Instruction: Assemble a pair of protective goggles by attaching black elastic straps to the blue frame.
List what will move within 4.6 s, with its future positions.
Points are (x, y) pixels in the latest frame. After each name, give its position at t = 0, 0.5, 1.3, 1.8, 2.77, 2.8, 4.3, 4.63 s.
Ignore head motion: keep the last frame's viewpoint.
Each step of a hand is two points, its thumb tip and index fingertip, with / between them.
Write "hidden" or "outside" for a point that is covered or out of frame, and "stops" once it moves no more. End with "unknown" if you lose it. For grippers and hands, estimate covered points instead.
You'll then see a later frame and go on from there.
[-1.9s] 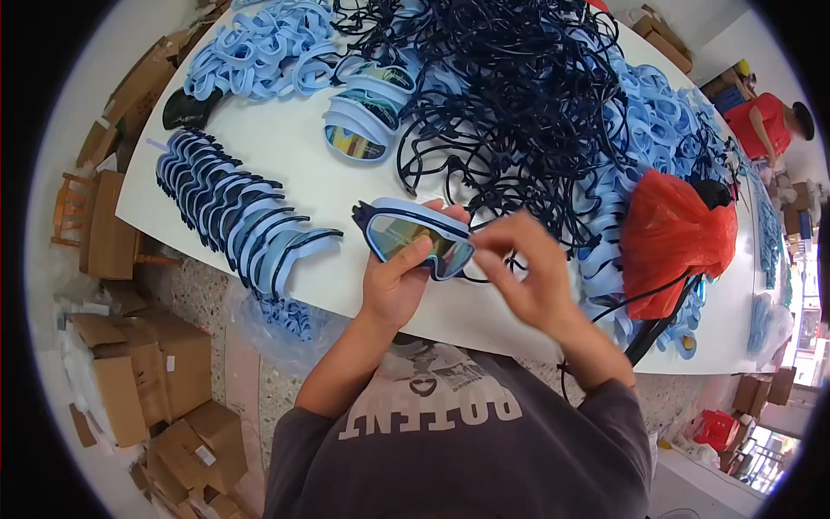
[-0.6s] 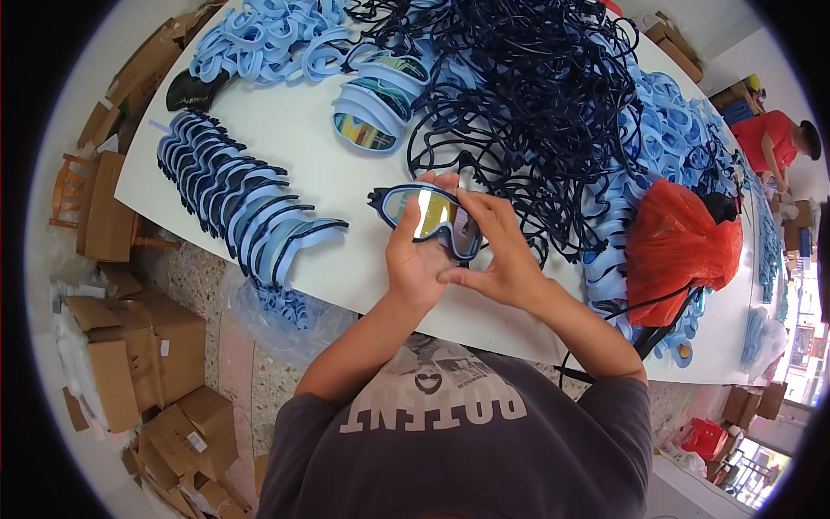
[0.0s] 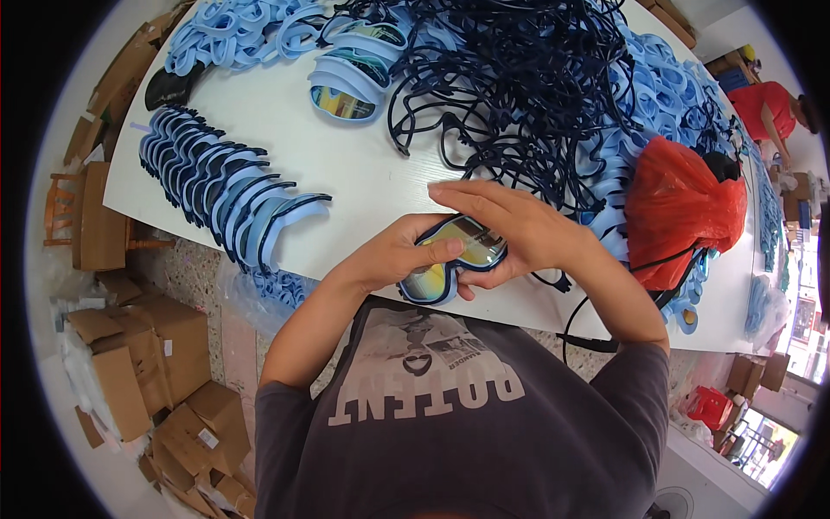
blue goggles with dark rim: (450, 257) (441, 216) (447, 187) (464, 230) (464, 242) (464, 242) (451, 234) (448, 235)
left hand: (461, 246)/(477, 243) (441, 217)/(454, 195) (454, 220)/(440, 188) (459, 243)/(471, 217) (463, 237)/(471, 207) (464, 237)/(469, 205) (452, 258)/(435, 197) (452, 251)/(431, 193)
right hand: (463, 270)/(440, 195) (486, 202)/(493, 154) (466, 247)/(465, 225) (490, 246)/(488, 181) (482, 266)/(471, 193) (480, 268)/(469, 194) (442, 254)/(462, 205) (442, 251)/(462, 201)

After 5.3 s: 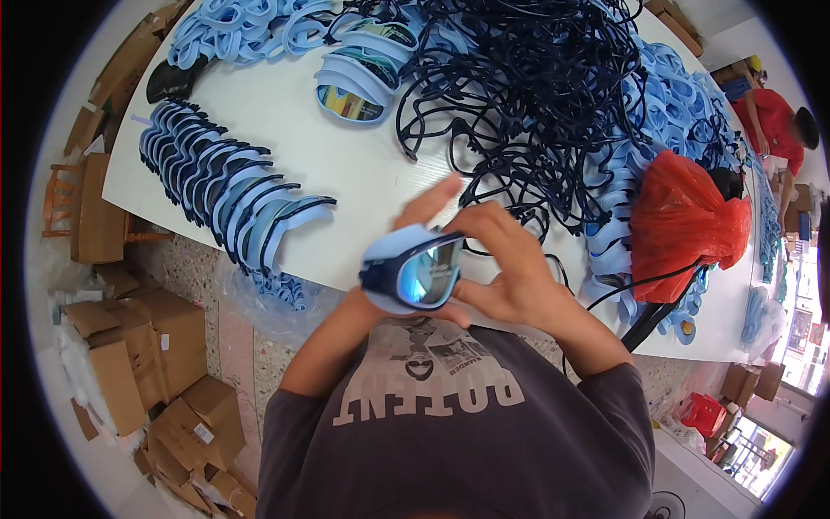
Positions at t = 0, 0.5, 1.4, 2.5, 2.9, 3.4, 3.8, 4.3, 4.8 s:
blue goggles with dark rim: (415, 270) (416, 283) (440, 215) (434, 283) (438, 285) (419, 225) (410, 250) (357, 273) (314, 235)
left hand: (466, 324)/(450, 196) (491, 276)/(474, 254) (414, 232)/(415, 202) (410, 220)/(460, 243) (413, 215)/(466, 244) (307, 258)/(373, 190) (295, 224)/(384, 225) (264, 312)/(317, 267) (320, 234)/(351, 224)
right hand: (453, 279)/(453, 229) (462, 269)/(455, 244) (495, 197)/(497, 151) (454, 237)/(448, 215) (459, 226)/(454, 206) (476, 189)/(473, 186) (471, 209)/(463, 206) (399, 232)/(387, 251) (341, 197)/(345, 185)

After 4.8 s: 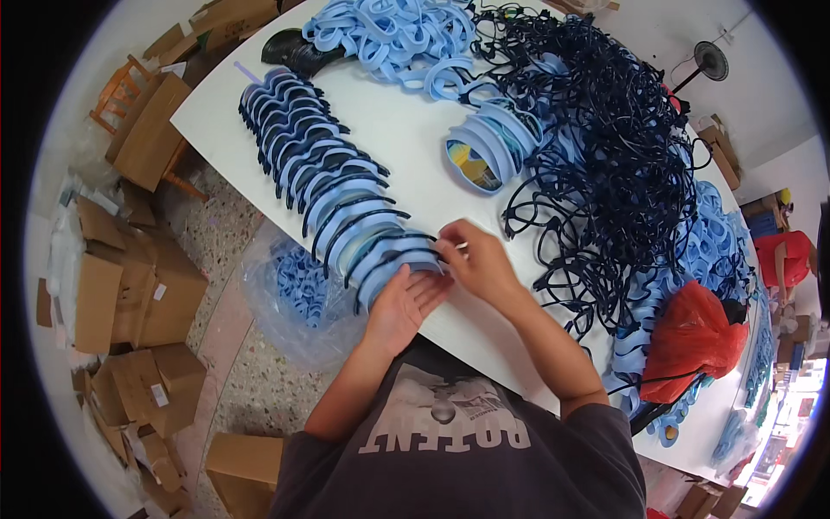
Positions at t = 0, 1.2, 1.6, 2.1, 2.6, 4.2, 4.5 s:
blue goggles with dark rim: (396, 269) (420, 259) stops
blue goggle body with mirrored lens: (473, 165) (484, 285) (498, 297) (508, 308) (533, 318) (528, 284) (535, 291)
dark plastic goggle rim: (568, 346) (568, 346) (572, 344) (601, 356) (546, 297) (524, 278) (527, 284)
left hand: (408, 270)/(435, 272) (493, 285)/(491, 272) (502, 305)/(510, 252) (502, 306)/(530, 275) (524, 338)/(565, 299) (534, 269)/(521, 232) (551, 305)/(533, 240)
right hand: (442, 245)/(446, 236) (507, 292)/(524, 281) (570, 351)/(580, 344) (634, 356)/(636, 346) (573, 310)/(577, 295) (550, 302)/(551, 301) (558, 299)/(557, 306)

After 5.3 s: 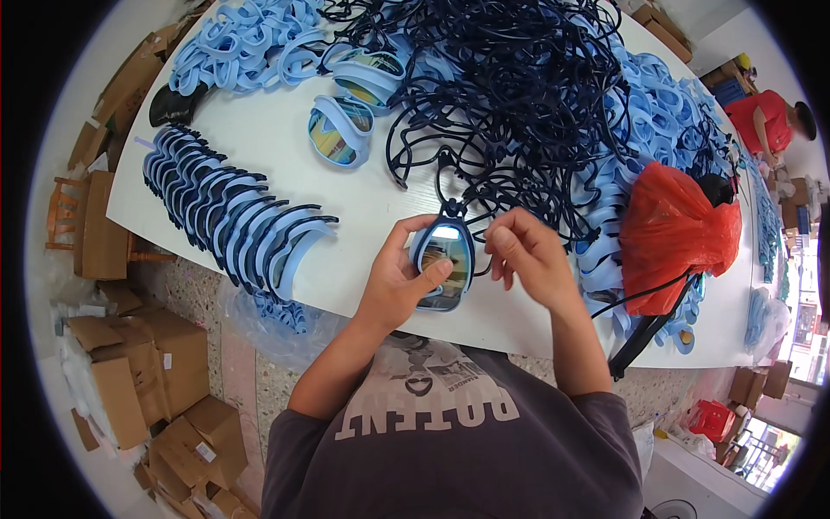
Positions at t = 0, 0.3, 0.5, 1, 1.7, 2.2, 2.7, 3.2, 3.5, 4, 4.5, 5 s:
blue goggle body with mirrored lens: (442, 263) (456, 278) (459, 290) (458, 286) (392, 231) (447, 281) (449, 282) (455, 244) (447, 230) (427, 199) (427, 241) (429, 241)
dark plastic goggle rim: (445, 253) (460, 272) (462, 282) (460, 279) (392, 231) (449, 279) (452, 280) (459, 242) (451, 231) (428, 200) (424, 241) (427, 239)
left hand: (450, 265)/(437, 222) (465, 298)/(457, 254) (464, 311)/(459, 264) (464, 296)/(446, 233) (403, 233)/(416, 206) (453, 315)/(450, 277) (452, 314)/(458, 272) (464, 267)/(440, 255) (457, 250)/(436, 243) (402, 240)/(410, 198) (432, 245)/(451, 203) (442, 243)/(444, 206)
right hand: (483, 244)/(486, 246) (476, 265)/(489, 256) (480, 267)/(488, 271) (479, 237)/(490, 266) (484, 242)/(480, 240) (481, 283)/(481, 263) (477, 280)/(479, 254) (478, 259)/(487, 239) (472, 243)/(480, 225) (477, 217)/(465, 207) (476, 261)/(474, 244) (469, 255)/(475, 239)

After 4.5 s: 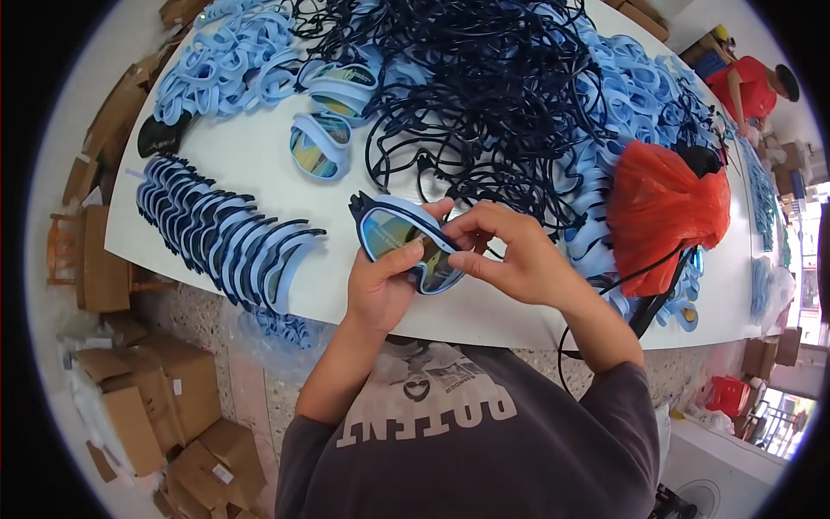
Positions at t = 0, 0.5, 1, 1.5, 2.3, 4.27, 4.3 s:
blue goggle body with mirrored lens: (410, 243) (413, 242) (392, 245) (423, 246) (451, 298) (463, 290) (463, 290)
dark plastic goggle rim: (407, 243) (411, 241) (389, 243) (422, 243) (451, 298) (463, 290) (463, 290)
left hand: (413, 245)/(431, 203) (425, 242)/(425, 207) (407, 242)/(416, 222) (323, 240)/(409, 206) (465, 280)/(476, 275) (479, 280)/(462, 275) (481, 279)/(462, 275)
right hand: (460, 257)/(456, 240) (453, 252)/(457, 235) (437, 248)/(430, 225) (462, 268)/(458, 192) (463, 308)/(436, 247) (468, 307)/(468, 259) (469, 306)/(468, 258)

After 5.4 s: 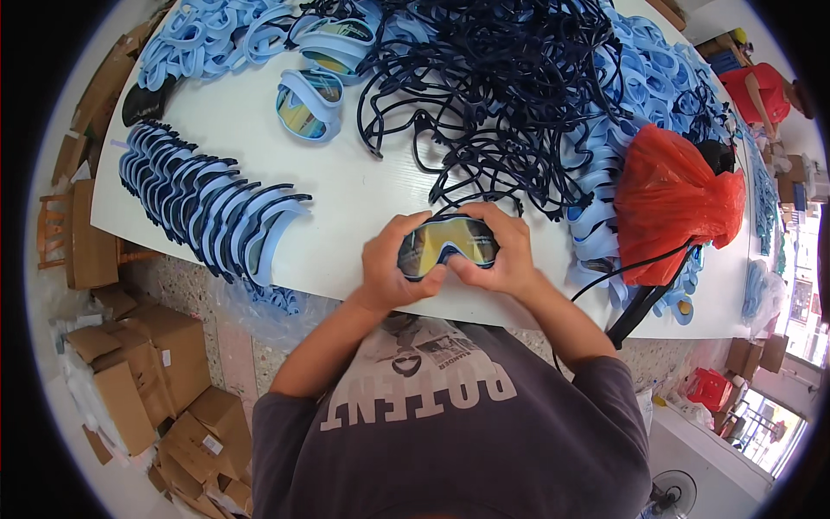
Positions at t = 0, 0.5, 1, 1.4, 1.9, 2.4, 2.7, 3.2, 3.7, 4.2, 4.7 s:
blue goggle body with mirrored lens: (447, 247) (440, 254) (433, 253) (405, 262) (381, 279) (392, 277) (402, 247) (407, 238) (415, 230) (413, 260) (379, 245)
dark plastic goggle rim: (447, 247) (440, 254) (433, 253) (405, 264) (381, 284) (392, 283) (402, 251) (410, 238) (417, 215) (409, 256) (373, 244)
left hand: (447, 266)/(424, 213) (439, 278)/(411, 223) (429, 273)/(420, 221) (441, 339)/(415, 223) (469, 294)/(442, 250) (460, 270)/(446, 251) (446, 306)/(369, 189) (419, 256)/(397, 217) (374, 231)/(395, 224) (385, 242)/(421, 259) (284, 300)/(340, 215)
right hand: (447, 267)/(460, 215) (435, 274)/(450, 221) (444, 269)/(454, 220) (447, 278)/(449, 231) (433, 283)/(417, 248) (430, 278)/(423, 256) (434, 261)/(430, 210) (432, 248)/(432, 179) (453, 225)/(452, 170) (437, 211)/(445, 190) (444, 216)/(443, 202)

